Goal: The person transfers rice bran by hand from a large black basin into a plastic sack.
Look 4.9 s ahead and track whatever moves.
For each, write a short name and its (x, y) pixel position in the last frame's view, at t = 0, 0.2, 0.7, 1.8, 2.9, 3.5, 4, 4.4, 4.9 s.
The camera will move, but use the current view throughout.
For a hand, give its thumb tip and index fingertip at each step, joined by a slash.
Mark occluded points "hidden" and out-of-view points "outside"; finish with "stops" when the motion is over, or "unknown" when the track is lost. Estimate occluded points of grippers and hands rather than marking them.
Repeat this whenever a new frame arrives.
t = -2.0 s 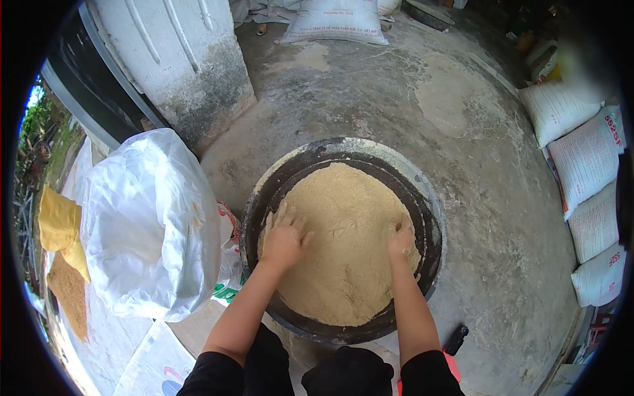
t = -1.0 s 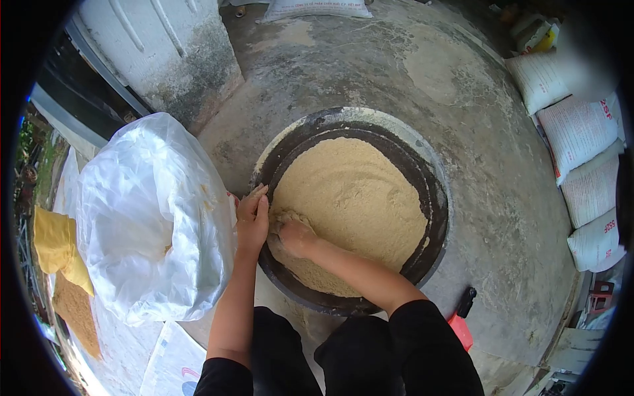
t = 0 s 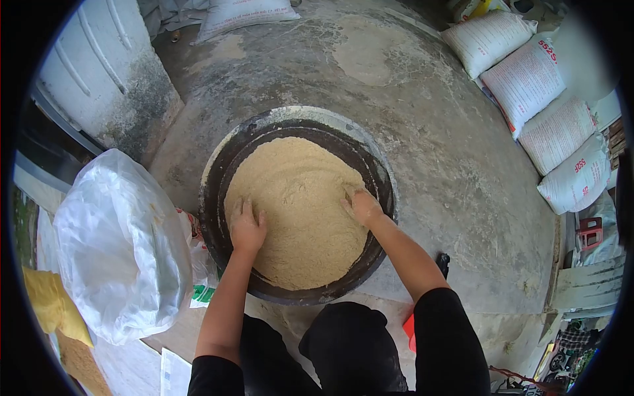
tan rice bran: (297, 211) (299, 207) (289, 189) (173, 304) (294, 190) (124, 187) (297, 212) (297, 212) (287, 194)
left hand: (258, 211)/(249, 199) (268, 197)/(257, 185) (264, 184)/(273, 180) (95, 227)/(94, 202) (265, 187)/(280, 186) (60, 241)/(71, 225) (106, 218)/(111, 199) (264, 195)/(259, 190) (264, 185)/(275, 182)
right hand: (344, 202)/(346, 188) (320, 183)/(324, 172) (306, 170)/(298, 176) (104, 219)/(101, 198) (304, 175)/(300, 180) (67, 202)/(73, 218) (136, 184)/(145, 186) (334, 170)/(328, 173) (301, 178)/(296, 183)

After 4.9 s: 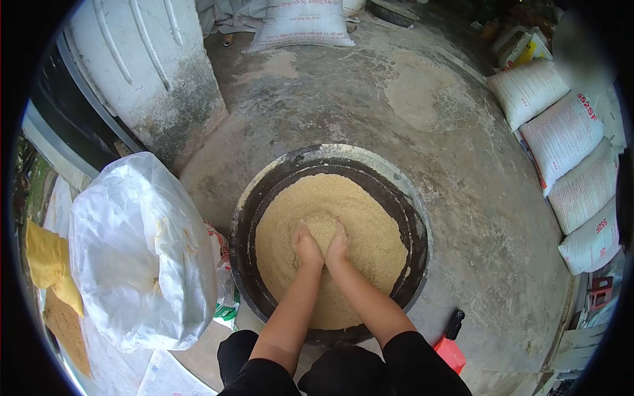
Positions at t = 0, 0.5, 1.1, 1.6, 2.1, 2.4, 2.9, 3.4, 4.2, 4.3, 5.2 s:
tan rice bran: (321, 231) (257, 167) (324, 248) (324, 248) (335, 251) (334, 246) (152, 214) (94, 259) (326, 257) (324, 255) (285, 206)
left hand: (302, 221)/(314, 220) (138, 189)/(171, 179) (77, 224)/(89, 214) (309, 227)/(307, 220) (327, 250)/(324, 245) (319, 236)/(329, 237) (115, 197)/(147, 184) (63, 245)/(84, 235) (295, 251)/(287, 243) (299, 251)/(294, 245) (224, 208)/(249, 202)
right hand: (340, 220)/(333, 222) (231, 153)/(216, 150) (87, 215)/(102, 225) (357, 212)/(350, 213) (347, 237)/(343, 239) (348, 231)/(341, 235) (190, 147)/(166, 153) (101, 213)/(118, 222) (353, 247)/(347, 252) (341, 249)/(336, 253) (291, 191)/(271, 187)

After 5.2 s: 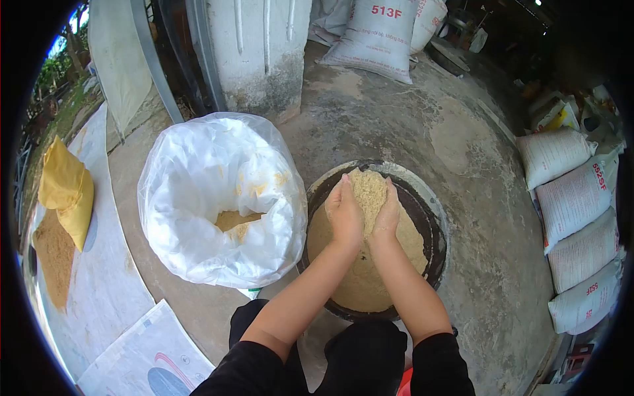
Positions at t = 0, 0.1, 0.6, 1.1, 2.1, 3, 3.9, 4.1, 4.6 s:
tan rice bran: (368, 194) (353, 172) (216, 173) (370, 243) (360, 254) (297, 153) (366, 249) stops
left hand: (343, 179)/(359, 180) (318, 155)/(341, 157) (184, 157)/(200, 154) (206, 140)/(202, 143) (362, 254)/(357, 254) (257, 142)/(280, 141) (380, 201)/(374, 195) (374, 227)/(367, 220) (335, 248)/(332, 246)
right hand: (386, 182)/(370, 176) (374, 153)/(353, 149) (232, 140)/(224, 156) (268, 119)/(251, 136) (375, 250)/(370, 253) (312, 133)/(293, 136) (386, 194)/(375, 196) (409, 219)/(403, 217) (426, 208)/(445, 203)

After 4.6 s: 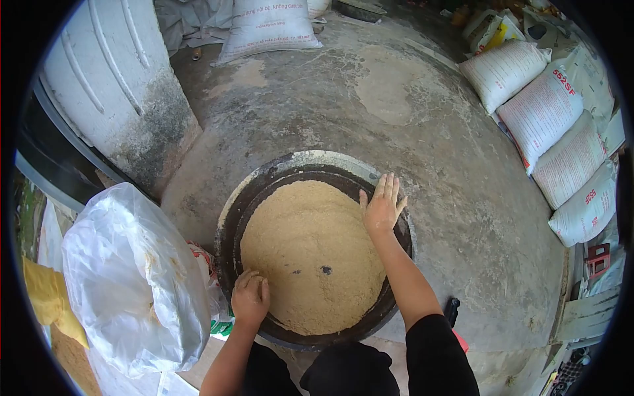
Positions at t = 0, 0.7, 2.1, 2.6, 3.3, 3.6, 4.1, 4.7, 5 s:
tan rice bran: (313, 255) (314, 254) (310, 245) (309, 238) (136, 206) (305, 264) (305, 264) (302, 256) (228, 255)
left hand: (265, 283)/(262, 282) (259, 280)/(258, 280) (301, 233)/(299, 228) (279, 237)/(291, 238) (60, 272)/(71, 259) (69, 268)/(75, 261) (293, 234)/(286, 228) (286, 247)/(294, 245) (217, 225)/(239, 219)
right hand: (364, 192)/(388, 176) (291, 257)/(287, 244) (311, 228)/(311, 223) (316, 226)/(308, 225) (74, 240)/(77, 252) (76, 255)/(89, 257) (331, 220)/(326, 226) (313, 240)/(305, 244) (266, 208)/(252, 207)

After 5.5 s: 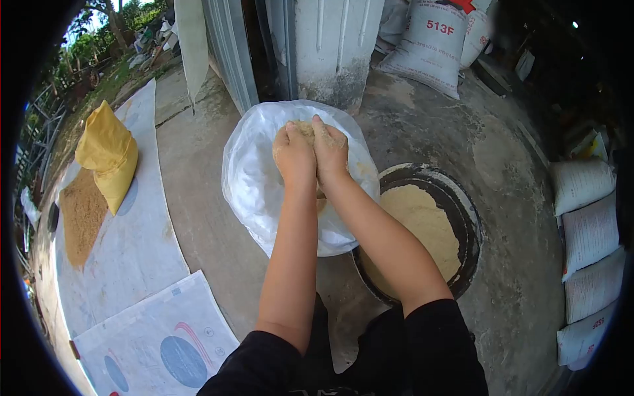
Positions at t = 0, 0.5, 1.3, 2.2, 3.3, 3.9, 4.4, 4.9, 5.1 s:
tan rice bran: (305, 134) (432, 238) (402, 251) (325, 134) (413, 241) (412, 244) (406, 249) stops
left hand: (290, 121)/(299, 125) (422, 169)/(421, 173) (393, 243)/(397, 248) (298, 121)/(311, 125) (373, 217)/(375, 200) (373, 214)/(376, 200) (371, 214)/(374, 201) (369, 208)/(372, 199) (368, 205)/(372, 197)
right hand: (316, 116)/(305, 133) (437, 178)/(425, 182) (414, 247)/(405, 252) (344, 118)/(324, 127) (398, 212)/(402, 207) (364, 242)/(363, 237) (417, 277)/(411, 271) (381, 290)/(371, 284) (378, 275)/(369, 271)

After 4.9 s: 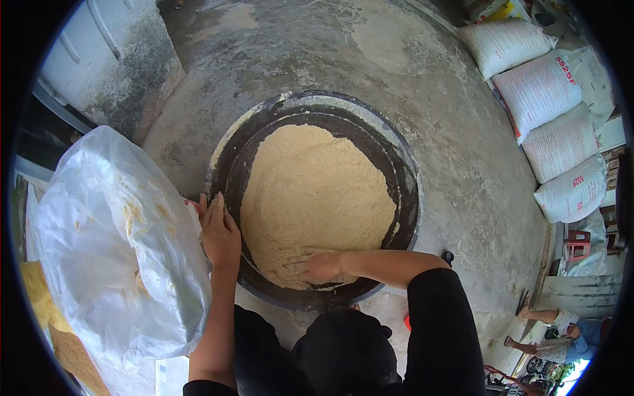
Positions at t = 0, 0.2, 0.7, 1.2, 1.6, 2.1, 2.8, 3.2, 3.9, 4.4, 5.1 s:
tan rice bran: (315, 206) (313, 208) (310, 206) (311, 205) (313, 210) (312, 208) (314, 206) (309, 196) (244, 193) (60, 267) (315, 214)
left hand: (222, 212)/(220, 197) (220, 207)/(220, 192) (219, 206)/(219, 193) (219, 205)/(219, 193) (219, 205)/(220, 192) (222, 209)/(223, 195) (282, 196)/(277, 183) (295, 189)/(299, 188) (199, 172)/(228, 162) (41, 251)/(52, 237) (296, 193)/(289, 187)
right hand: (310, 281)/(295, 279) (296, 265)/(283, 265) (320, 283)/(302, 275) (327, 239)/(310, 233) (366, 208)/(375, 186) (356, 208)/(373, 199) (344, 174)/(344, 167) (322, 183)/(314, 186) (289, 149)/(260, 145) (39, 220)/(53, 218) (352, 172)/(342, 175)

